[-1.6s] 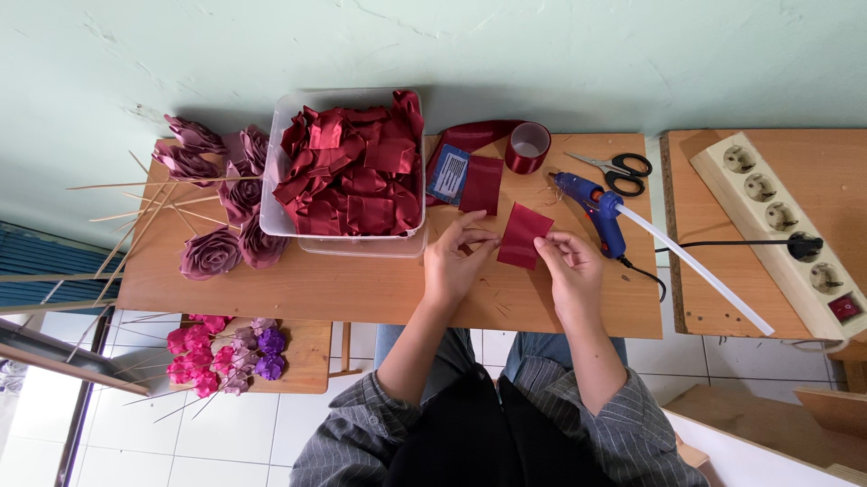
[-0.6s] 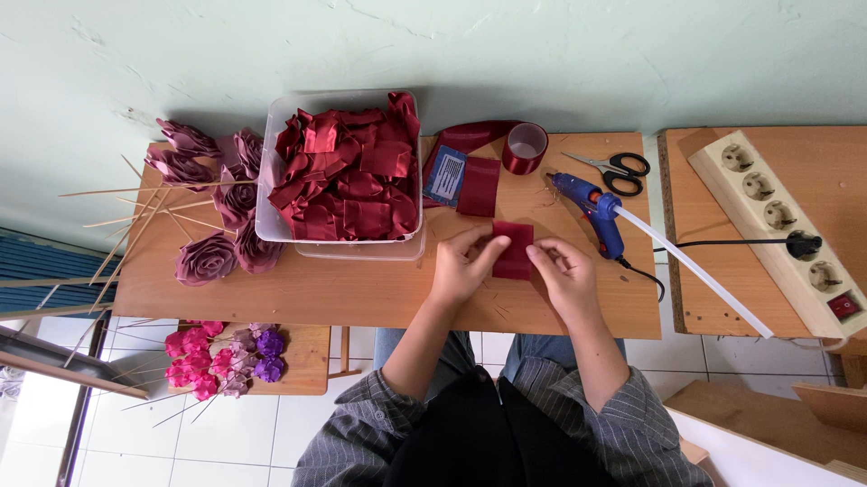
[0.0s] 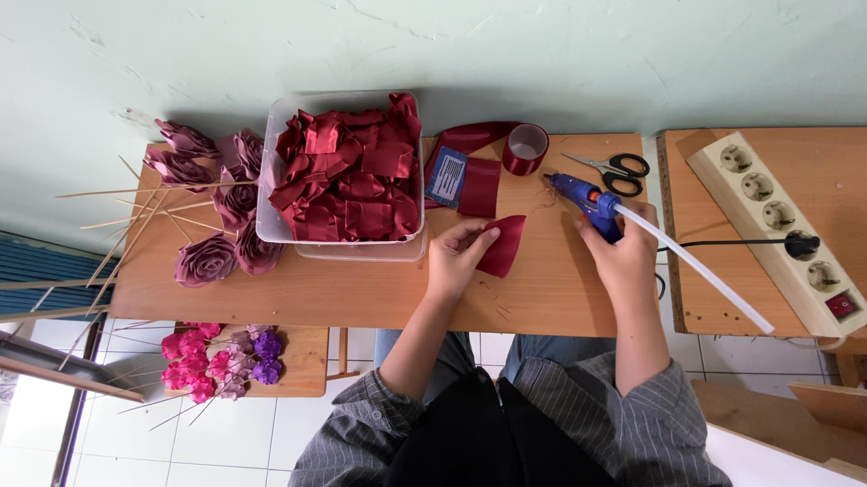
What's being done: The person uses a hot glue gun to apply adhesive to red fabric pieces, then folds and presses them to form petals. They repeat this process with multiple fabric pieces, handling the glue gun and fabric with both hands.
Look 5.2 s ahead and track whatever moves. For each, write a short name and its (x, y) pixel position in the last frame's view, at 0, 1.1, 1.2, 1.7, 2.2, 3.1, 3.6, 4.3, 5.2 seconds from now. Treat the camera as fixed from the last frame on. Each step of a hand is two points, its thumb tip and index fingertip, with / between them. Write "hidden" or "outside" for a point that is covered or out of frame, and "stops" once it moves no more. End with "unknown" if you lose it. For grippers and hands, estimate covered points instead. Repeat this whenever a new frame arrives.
red satin fabric piece: (503, 245) (502, 243) (502, 242) (502, 243) (501, 238) (488, 232) (486, 231) (484, 229) (496, 240)
blue hot glue gun: (592, 206) (591, 232) (591, 232) (588, 232) (581, 232) (580, 249) (573, 249) (595, 202) (594, 201)
left hand: (496, 233)/(491, 227) (495, 230)/(492, 223) (495, 230)/(492, 223) (495, 229)/(492, 223) (492, 228)/(491, 222) (464, 218)/(466, 219) (465, 218)/(465, 218) (457, 217)/(461, 217) (483, 227)/(484, 222)
right hand: (578, 222)/(611, 209) (573, 239)/(581, 239) (571, 237)/(582, 243) (570, 243)/(588, 253) (566, 230)/(589, 247) (566, 257)/(583, 260) (559, 257)/(588, 267) (583, 225)/(594, 220) (520, 269)/(516, 259)

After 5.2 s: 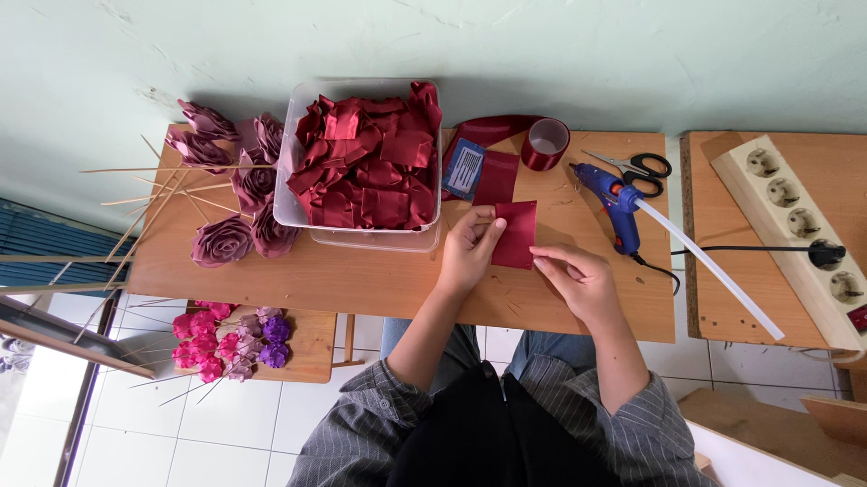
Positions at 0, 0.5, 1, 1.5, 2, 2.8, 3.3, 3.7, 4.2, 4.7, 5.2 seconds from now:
red satin fabric piece: (513, 234) (525, 233) (545, 224) (541, 213) (537, 212) (538, 211) (525, 232) (513, 233) (522, 248) (509, 252) (505, 252)
left hand: (501, 221)/(502, 216) (506, 229)/(505, 209) (525, 244)/(523, 236) (533, 250)/(526, 224) (522, 241)/(520, 223) (520, 239)/(521, 219) (518, 237)/(513, 218) (499, 224)/(499, 219) (519, 236)/(517, 231) (500, 228)/(505, 233) (501, 227)/(504, 234)
right hand: (537, 264)/(533, 254) (538, 260)/(539, 255) (543, 250)/(545, 245) (535, 237)/(543, 233) (525, 231)/(536, 229) (522, 234)/(530, 235) (518, 246)/(524, 244) (510, 253)/(523, 251) (535, 234)/(547, 228) (524, 242)/(521, 234) (526, 241)/(512, 233)

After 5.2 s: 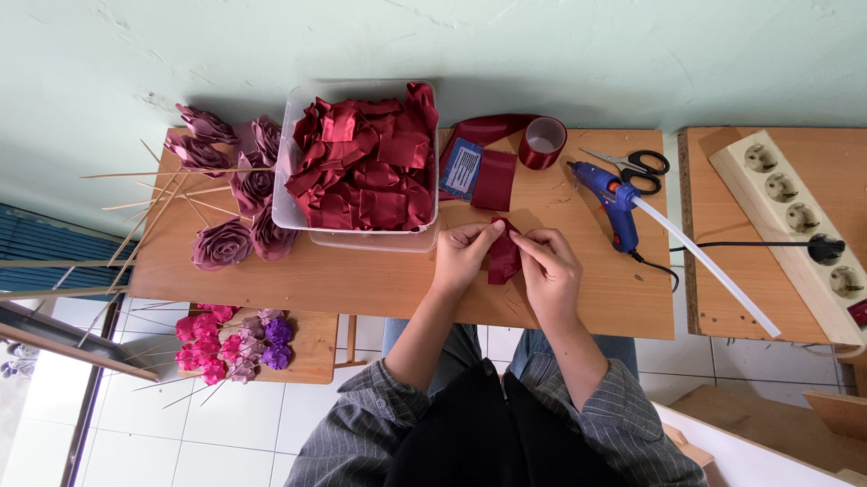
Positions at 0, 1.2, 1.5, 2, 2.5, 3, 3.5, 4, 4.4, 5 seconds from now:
red satin fabric piece: (503, 252) (507, 260) (515, 256) (527, 246) (510, 228) stops
blue hot glue gun: (612, 196) (612, 196) (612, 196) (612, 196) (612, 196) (612, 196) (612, 196) (609, 195) (609, 210) (579, 241)
left hand: (498, 226)/(502, 233) (518, 232)/(517, 233) (524, 236)/(524, 232) (537, 259)/(527, 254) (512, 231)/(508, 222) (505, 223)/(500, 215) (504, 225)/(505, 215) stops
right hand: (523, 240)/(509, 232) (515, 248)/(516, 250) (525, 244)/(526, 251) (532, 238)/(548, 217) (520, 245)/(542, 216) (605, 238)/(613, 238) (647, 214)/(655, 223) (596, 223)/(617, 201) (589, 234)/(598, 226) (563, 252)/(571, 258)

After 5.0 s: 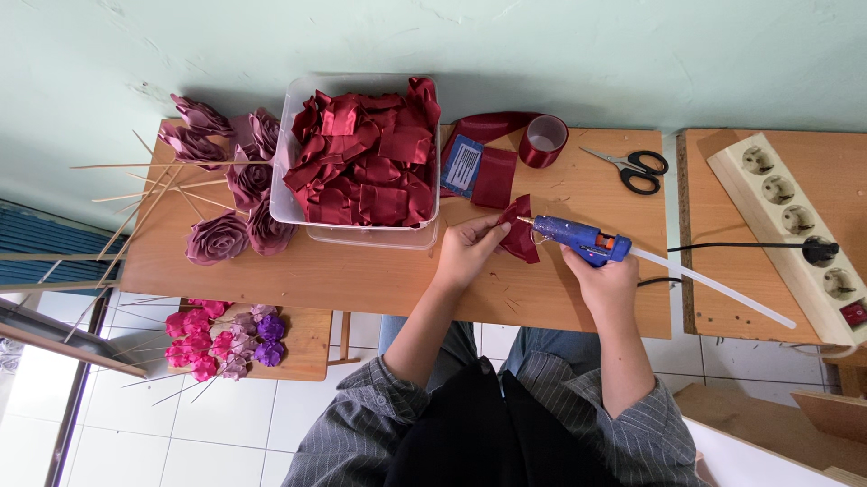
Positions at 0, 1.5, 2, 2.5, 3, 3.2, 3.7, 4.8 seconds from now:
blue hot glue gun: (583, 239) (591, 236) (586, 242) (577, 246) (588, 240) (588, 240) (583, 232) (621, 193)
left hand: (506, 226)/(510, 216) (502, 223)/(507, 210) (495, 217)/(498, 205) stops
right hand: (565, 250)/(573, 256) (577, 248)/(584, 258) (566, 250)/(579, 261) (562, 255)/(580, 273) (572, 251)/(583, 264) (570, 249)/(584, 262) (571, 247)/(581, 254) (603, 247)/(637, 250)

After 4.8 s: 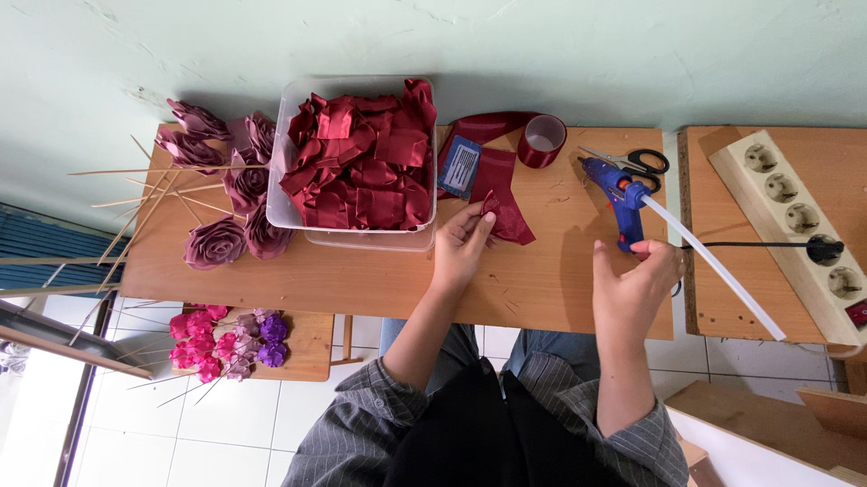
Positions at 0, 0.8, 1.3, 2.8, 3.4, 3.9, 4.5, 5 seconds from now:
red satin fabric piece: (509, 221) (530, 210) (525, 214) (529, 221) (532, 230) (535, 227) (536, 227) (534, 219)
left hand: (490, 215)/(493, 202) (520, 245)/(524, 233) (519, 247)/(530, 244) (524, 248)/(518, 241) (528, 249)/(491, 215) (526, 247)/(488, 213) (523, 245)/(487, 209) (519, 243)/(488, 195)
right hand: (603, 247)/(637, 251) (542, 238)/(567, 229) (541, 245)/(558, 236) (531, 248)/(543, 247) (532, 245)/(561, 226) (530, 247)/(559, 221) (537, 244)/(566, 219) (549, 243)/(565, 218)

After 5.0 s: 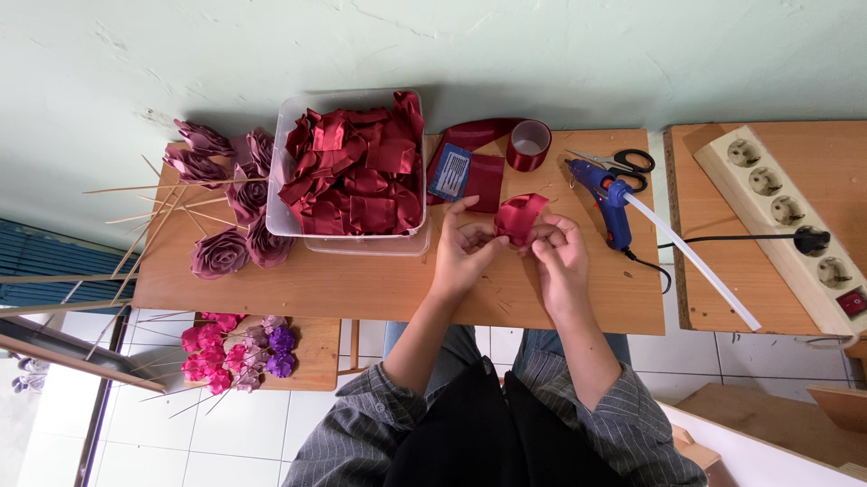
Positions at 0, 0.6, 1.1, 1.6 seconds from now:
red satin fabric piece: (519, 219) (519, 250) (521, 211) (517, 217)
left hand: (506, 242)/(475, 198) (493, 248)/(480, 194) (511, 245)/(499, 224) (510, 242)/(513, 235)
right hand: (533, 241)/(548, 217) (593, 239)/(522, 238) (582, 244)/(521, 205) (524, 244)/(530, 223)

